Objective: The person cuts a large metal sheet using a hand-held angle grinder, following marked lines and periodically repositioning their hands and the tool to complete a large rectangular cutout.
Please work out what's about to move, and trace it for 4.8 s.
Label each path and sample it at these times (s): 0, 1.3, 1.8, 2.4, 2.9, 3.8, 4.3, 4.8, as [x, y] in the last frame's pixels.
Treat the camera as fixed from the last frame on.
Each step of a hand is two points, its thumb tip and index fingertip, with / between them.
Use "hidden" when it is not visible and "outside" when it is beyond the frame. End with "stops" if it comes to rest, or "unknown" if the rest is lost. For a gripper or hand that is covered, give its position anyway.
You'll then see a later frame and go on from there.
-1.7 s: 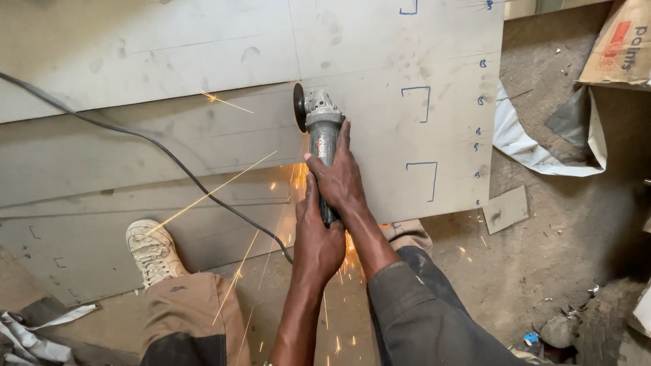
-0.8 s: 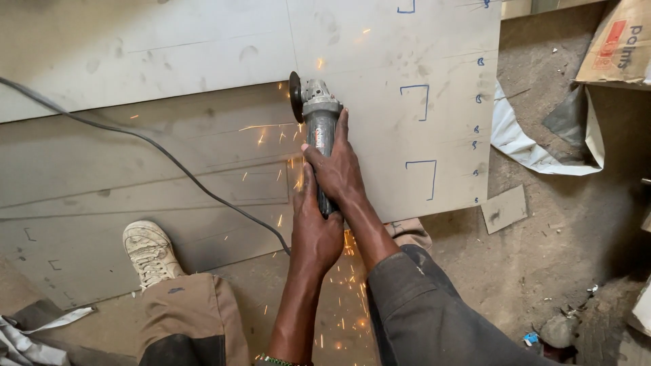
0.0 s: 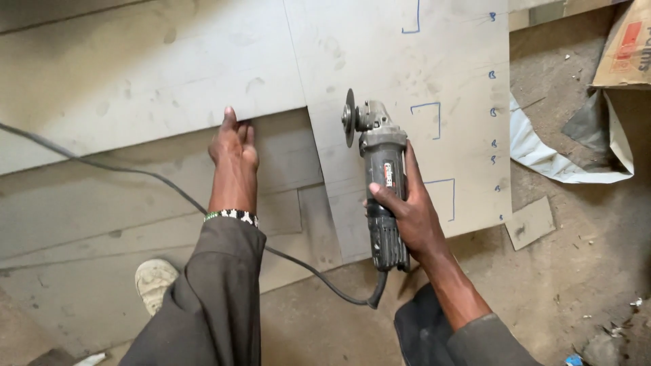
corded angle grinder: [384, 175] [380, 237] [389, 232] [378, 260] [382, 254] [381, 227] [376, 215] [376, 214]
large marked metal sheet: [344, 69] [363, 122] [360, 97] [371, 117] [361, 114] [374, 115] stops
left hand: [230, 108]/[232, 118] [327, 237]/[330, 232] [376, 227]/[368, 222] [360, 260]/[358, 260] [361, 262]/[343, 246] [390, 277]/[366, 248] [387, 270]/[361, 239] [386, 266]/[363, 235]
right hand: [373, 183]/[411, 140] [367, 243]/[397, 207] [371, 240]/[413, 185] [360, 265]/[403, 199] [370, 256]/[402, 208] [370, 226]/[402, 191] [364, 216]/[398, 180] [365, 215]/[397, 180]

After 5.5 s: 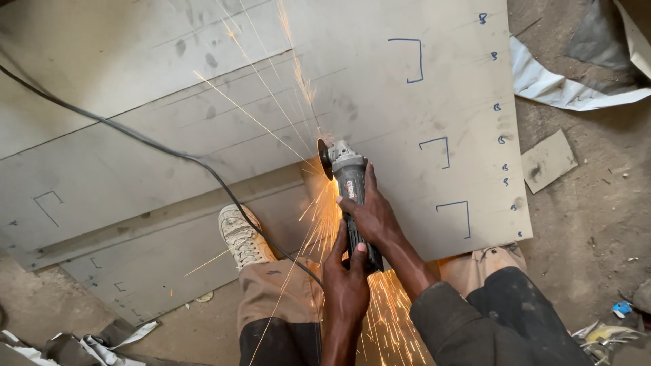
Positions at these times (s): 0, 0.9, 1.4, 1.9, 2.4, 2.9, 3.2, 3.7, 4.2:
corded angle grinder: [352, 195] [352, 193] [352, 193] [348, 184] [345, 184] [345, 184] [343, 183] [343, 178] [340, 175]
right hand: [341, 198]/[373, 161] [340, 197]/[373, 159] [340, 197]/[372, 160] [335, 190]/[368, 151] [334, 190]/[368, 152] [334, 189]/[367, 151] [332, 188]/[366, 149] [331, 182]/[366, 144] [328, 180]/[364, 141]

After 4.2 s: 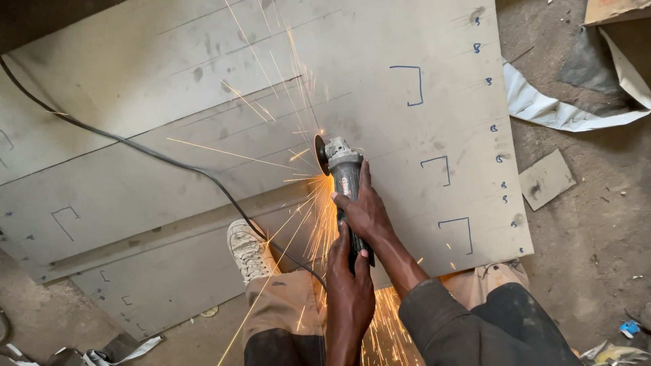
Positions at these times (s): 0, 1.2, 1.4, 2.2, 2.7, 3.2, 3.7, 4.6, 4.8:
corded angle grinder: [347, 190] [346, 187] [345, 185] [341, 177] [340, 179] [339, 175] [336, 166] [333, 160] [330, 156]
right hand: [335, 195]/[369, 158] [334, 191]/[368, 156] [335, 190]/[368, 155] [329, 182]/[364, 145] [328, 182]/[363, 146] [328, 180]/[362, 144] [324, 173]/[359, 134] [320, 167]/[357, 128] [319, 161]/[355, 123]

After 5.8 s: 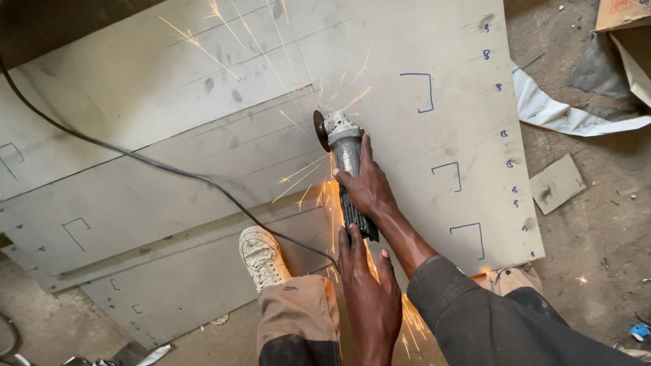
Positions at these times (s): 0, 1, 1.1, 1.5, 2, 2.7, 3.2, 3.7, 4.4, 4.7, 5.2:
corded angle grinder: [348, 166] [345, 157] [346, 161] [345, 154] [343, 149] [345, 150] [343, 148] [340, 141] stops
left hand: [380, 253]/[351, 226] [380, 251]/[348, 221] [381, 251]/[348, 223] [381, 250]/[349, 218] [381, 247]/[347, 218] [382, 245]/[347, 218] [377, 244]/[345, 215] [375, 239]/[343, 211] [374, 240]/[340, 211] [373, 239]/[339, 210] [369, 235]/[338, 210]
right hand: [336, 170]/[370, 132] [332, 164]/[368, 124] [334, 165]/[368, 126] [332, 159]/[367, 121] [329, 154]/[366, 115] [332, 155]/[368, 118] [332, 152]/[366, 114] [328, 146]/[363, 107] [327, 143]/[363, 107] stops

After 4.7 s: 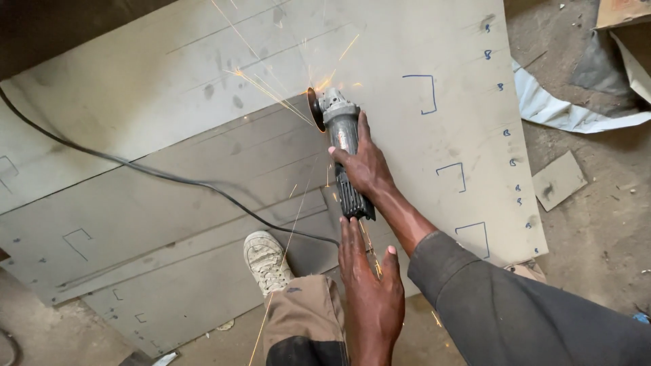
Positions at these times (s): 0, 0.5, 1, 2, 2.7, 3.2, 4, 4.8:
corded angle grinder: [344, 144] [345, 143] [389, 188] [420, 240] [403, 274] [391, 253] [394, 241] [391, 239]
large marked metal sheet: [358, 130] [358, 130] [361, 122] [388, 174] [384, 187] [392, 184] stops
left hand: [386, 248]/[350, 219] [382, 244]/[349, 218] [366, 233]/[343, 226] [398, 295]/[381, 292] [388, 315]/[380, 307] [416, 324]/[385, 294] [420, 322]/[390, 286] [417, 321]/[386, 285]
right hand: [332, 149]/[367, 110] [333, 146]/[368, 108] [374, 192]/[404, 147] [404, 255]/[434, 191] [394, 279]/[416, 235] [379, 253]/[406, 217] [383, 238]/[412, 204] [380, 236]/[409, 202]

